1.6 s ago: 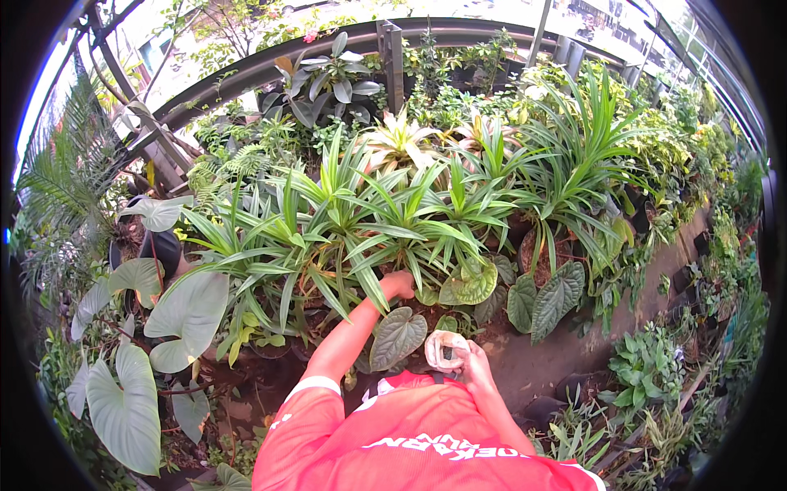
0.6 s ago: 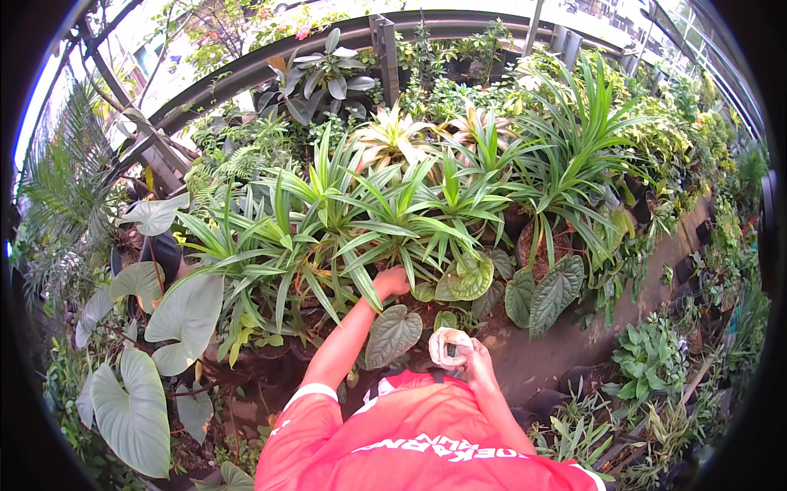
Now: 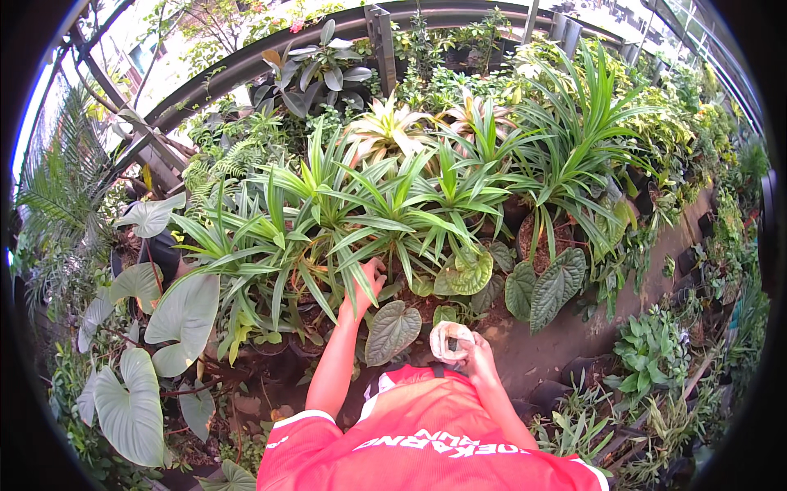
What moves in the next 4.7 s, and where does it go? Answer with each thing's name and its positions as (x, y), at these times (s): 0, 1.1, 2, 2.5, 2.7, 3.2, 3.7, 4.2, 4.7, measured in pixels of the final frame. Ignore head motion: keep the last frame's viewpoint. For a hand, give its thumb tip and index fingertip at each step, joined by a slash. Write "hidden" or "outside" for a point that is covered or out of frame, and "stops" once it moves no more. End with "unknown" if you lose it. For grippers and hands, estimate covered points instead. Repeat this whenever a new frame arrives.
left hand: (385, 279)/(382, 269) (451, 339)/(454, 325) (445, 342)/(446, 331) (447, 339)/(445, 329) (448, 337)/(447, 327) (449, 335)/(448, 328) (423, 291)/(421, 286) (401, 265)/(398, 261) (402, 264)/(399, 258)

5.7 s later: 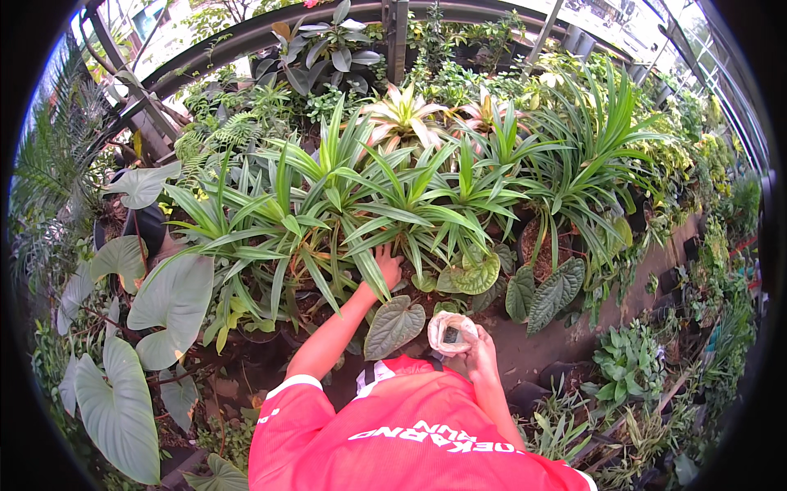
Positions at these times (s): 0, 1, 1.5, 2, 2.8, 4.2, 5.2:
left hand: (396, 270)/(399, 258) (402, 270)/(402, 255) (404, 268)/(402, 253) (405, 268)/(400, 251) (403, 270)/(396, 251) (437, 250)/(438, 238) (434, 239)/(448, 224)

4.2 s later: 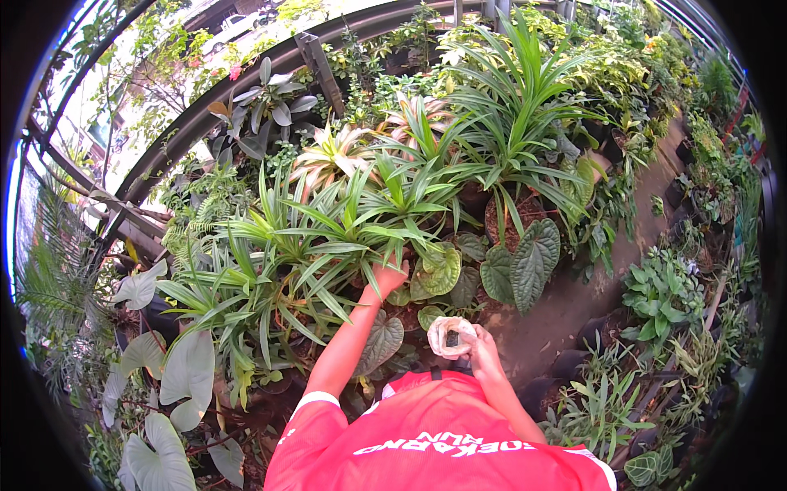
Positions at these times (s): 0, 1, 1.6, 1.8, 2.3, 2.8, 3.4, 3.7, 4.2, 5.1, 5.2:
left hand: (406, 263)/(404, 251) (404, 253)/(411, 234) (411, 252)/(415, 234) (412, 250)/(416, 234) (412, 252)/(414, 232) (412, 257)/(412, 233) (411, 262)/(408, 234) (408, 261)/(408, 234) (413, 261)/(412, 236) stops

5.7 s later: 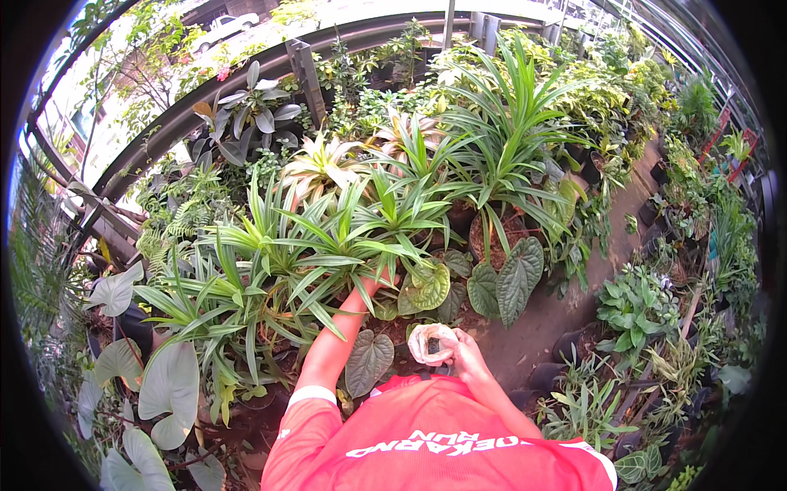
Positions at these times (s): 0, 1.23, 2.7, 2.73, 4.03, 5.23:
left hand: (394, 274)/(396, 259) (401, 286)/(396, 278) (438, 349)/(430, 349) (438, 350)/(431, 351) (443, 351)/(437, 345) (391, 265)/(391, 258)

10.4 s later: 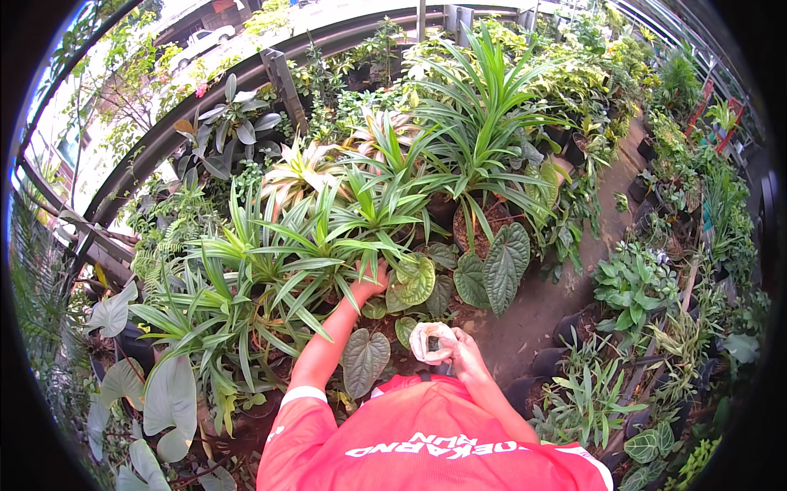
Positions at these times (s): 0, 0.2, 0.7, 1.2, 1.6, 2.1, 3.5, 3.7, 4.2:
small clear plastic bag of dark granules: (432, 342) (433, 343) (435, 347) (434, 349) (427, 353) (421, 367) (375, 409) (373, 409) (367, 413)
left hand: (390, 273)/(388, 259) (389, 274)/(387, 261) (386, 285)/(380, 272) (351, 339)/(347, 327) (324, 389)/(331, 388) (340, 387)/(338, 383) (364, 376)/(364, 358) (369, 375)/(365, 358) (361, 372)/(360, 355)
right hand: (443, 338)/(444, 335) (444, 339)/(445, 336) (447, 340)/(447, 337) (444, 341)/(443, 340) (433, 342)/(432, 342) (427, 357)/(426, 356) (385, 404)/(383, 401) (382, 404)/(381, 400) (376, 410)/(378, 407)

